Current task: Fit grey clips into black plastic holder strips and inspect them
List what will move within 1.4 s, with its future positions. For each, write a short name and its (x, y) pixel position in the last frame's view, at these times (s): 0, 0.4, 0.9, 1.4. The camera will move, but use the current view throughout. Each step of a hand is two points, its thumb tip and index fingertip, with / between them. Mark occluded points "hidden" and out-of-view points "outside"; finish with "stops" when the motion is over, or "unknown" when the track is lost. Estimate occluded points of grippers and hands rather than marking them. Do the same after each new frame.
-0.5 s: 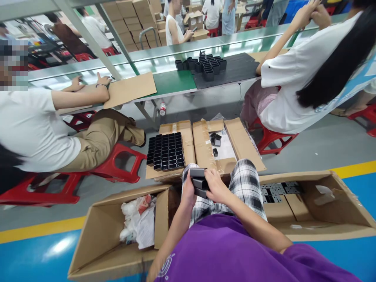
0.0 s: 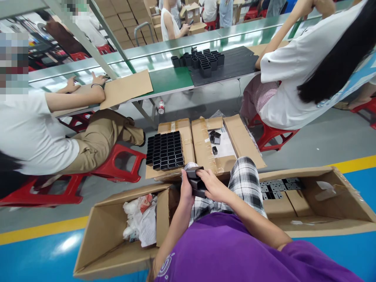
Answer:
bunch of three black plastic holders: (197, 181) (198, 181) (201, 180) (223, 178)
right hand: (206, 189)/(193, 175) (206, 189)/(194, 176) (204, 184)/(198, 177) (216, 183)/(209, 178)

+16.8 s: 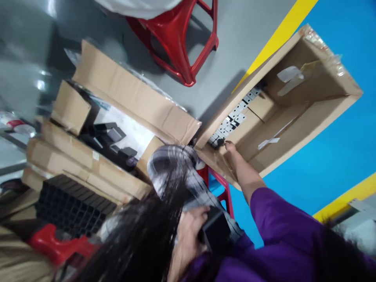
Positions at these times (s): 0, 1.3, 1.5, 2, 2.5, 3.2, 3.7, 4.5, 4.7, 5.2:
black plastic holder: (215, 230) outside outside outside outside outside outside outside (96, 269) (97, 244)
black plastic holder: (221, 143) outside outside hidden hidden hidden hidden outside (86, 268) (89, 243)
right hand: (225, 133)/(227, 133) outside outside unknown

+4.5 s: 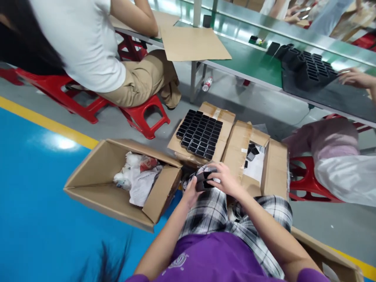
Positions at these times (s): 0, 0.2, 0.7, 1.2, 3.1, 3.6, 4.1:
black plastic holder: (201, 183) (183, 153) (176, 142) hidden hidden hidden hidden
black plastic holder: (209, 178) (186, 147) (179, 137) hidden hidden hidden hidden
plain cardboard sheet: (194, 44) (194, 44) (194, 44) (194, 44) (187, 46) (189, 47) (228, 99)
left hand: (195, 176)/(200, 174) (177, 184)/(168, 178) (169, 196)/(169, 186) (168, 195)/(168, 184) unknown
right hand: (207, 180)/(207, 179) (183, 155)/(184, 155) (177, 142)/(178, 141) (230, 174)/(229, 171) (195, 64)/(193, 55) (198, 59)/(197, 61) (263, 110)/(260, 101)

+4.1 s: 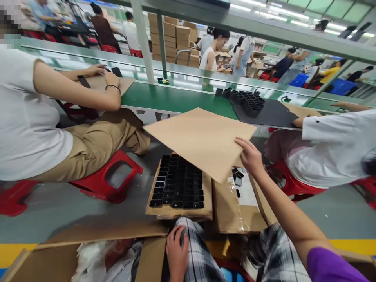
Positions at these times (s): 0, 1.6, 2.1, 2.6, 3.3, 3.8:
plain cardboard sheet: (203, 139) (250, 190) stops
cardboard tray with rows of black holders: (178, 183) (181, 183) (182, 183) (185, 182) (190, 189) (197, 199)
left hand: (185, 235)/(186, 228) (154, 188)/(154, 189) (155, 190)/(154, 190) unknown
right hand: (239, 148)/(233, 141) (206, 184)/(203, 191) (206, 188)/(206, 187) (209, 187)/(209, 186) (211, 182)/(214, 178) (175, 160)/(179, 155)

